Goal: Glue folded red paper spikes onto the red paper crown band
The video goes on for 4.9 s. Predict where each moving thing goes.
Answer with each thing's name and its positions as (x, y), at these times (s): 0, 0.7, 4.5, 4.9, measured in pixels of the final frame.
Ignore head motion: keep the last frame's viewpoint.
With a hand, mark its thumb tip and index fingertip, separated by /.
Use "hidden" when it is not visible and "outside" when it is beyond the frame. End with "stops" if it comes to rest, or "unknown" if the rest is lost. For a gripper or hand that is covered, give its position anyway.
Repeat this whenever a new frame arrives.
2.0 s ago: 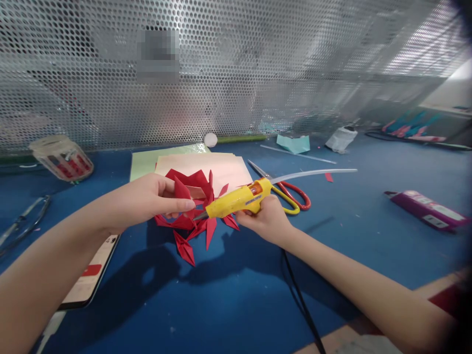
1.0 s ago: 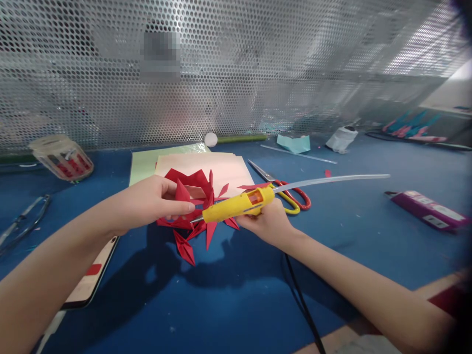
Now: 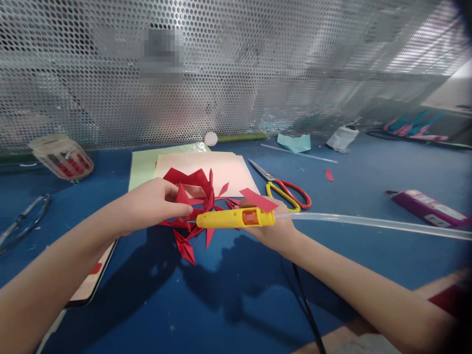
yellow hot glue gun: (236, 217) (238, 205) (296, 180) (296, 180)
left hand: (197, 211)/(184, 215) (193, 204)/(185, 209) (199, 201)/(185, 211) (198, 207)/(192, 201)
right hand: (232, 217)/(234, 211) (236, 212)/(235, 207) (201, 221)/(190, 214) (202, 221)/(192, 215)

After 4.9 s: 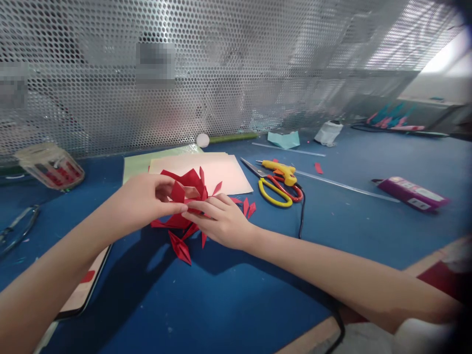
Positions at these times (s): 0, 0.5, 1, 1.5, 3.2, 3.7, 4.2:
red paper crown band: (181, 201) (182, 202) (172, 204) stops
folded red paper spike: (178, 194) (177, 193) (178, 193) (179, 193) (190, 190) stops
folded red paper spike: hidden hidden (221, 214) (221, 214) (236, 176) (194, 259) (187, 252)
left hand: (189, 204)/(183, 199) (186, 209)/(180, 212) (185, 209)/(177, 216) (185, 209)/(178, 215) (242, 277)/(223, 296) (217, 262)/(210, 260) (200, 249)/(187, 244)
right hand: (194, 218)/(184, 214) (202, 215)/(192, 214) (221, 192)/(209, 190) (224, 188)/(213, 185) (237, 179)/(230, 183) (214, 282)/(209, 279) (267, 168)/(290, 183)

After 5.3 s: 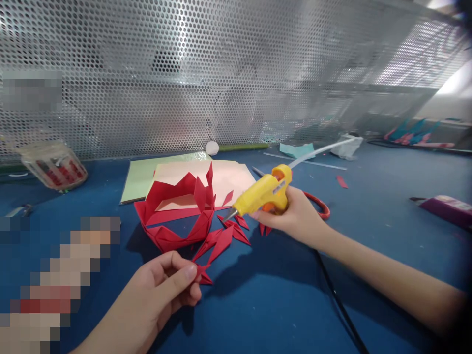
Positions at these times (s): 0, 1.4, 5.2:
yellow hot glue gun: (265, 193) (253, 228) (288, 181)
left hand: (209, 262)/(190, 282) (207, 259)/(182, 282) (203, 269)/(199, 267)
right hand: (253, 217)/(259, 204) (248, 232)/(255, 233) (282, 197)/(291, 182)

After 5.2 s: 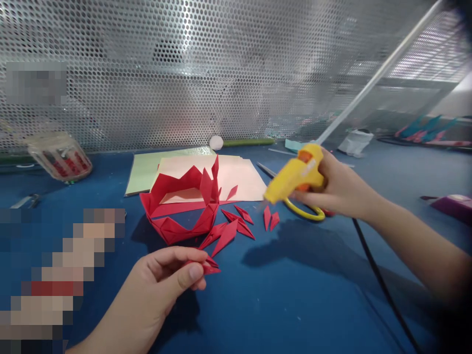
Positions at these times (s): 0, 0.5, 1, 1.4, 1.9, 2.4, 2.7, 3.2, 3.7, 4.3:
yellow hot glue gun: (296, 175) (309, 173) (322, 180) stops
folded red paper spike: (205, 261) (212, 287) (194, 226) (183, 188) (191, 215) (190, 221) stops
left hand: (210, 259)/(205, 258) (216, 277)/(215, 273) unknown
right hand: (290, 191)/(299, 176) (302, 175)/(320, 174) (245, 220)/(236, 222) (188, 325)/(184, 320) (195, 311)/(185, 313) (198, 314)/(185, 316) stops

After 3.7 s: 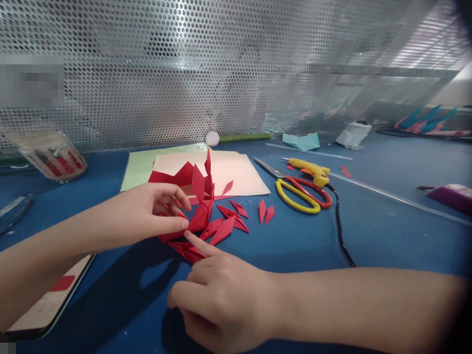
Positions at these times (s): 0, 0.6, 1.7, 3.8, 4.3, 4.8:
left hand: (192, 221)/(189, 215) (192, 221)/(190, 214) (194, 213)/(193, 200) unknown

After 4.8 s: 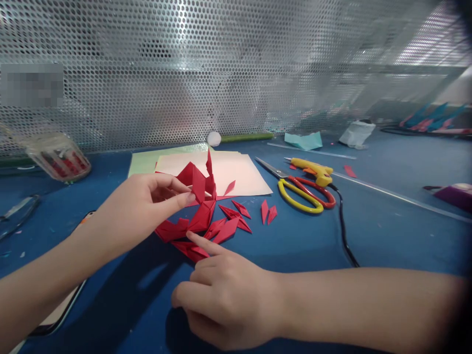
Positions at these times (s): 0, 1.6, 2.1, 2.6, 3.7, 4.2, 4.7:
red paper crown band: (183, 204) (183, 204) (183, 204) (183, 204) (183, 204) (183, 204) (173, 211)
folded red paper spike: (198, 185) (200, 182) (200, 182) (200, 182) (200, 182) (200, 182) (216, 191)
folded red paper spike: (191, 251) (187, 255) (192, 260) (202, 256) (182, 253) (173, 244) (192, 278)
right hand: (191, 308)/(181, 307) (194, 262)/(184, 244) (195, 270)/(197, 261) (211, 255)/(209, 258) (216, 305)/(186, 256) (220, 250)/(195, 245) (213, 233)/(202, 222)

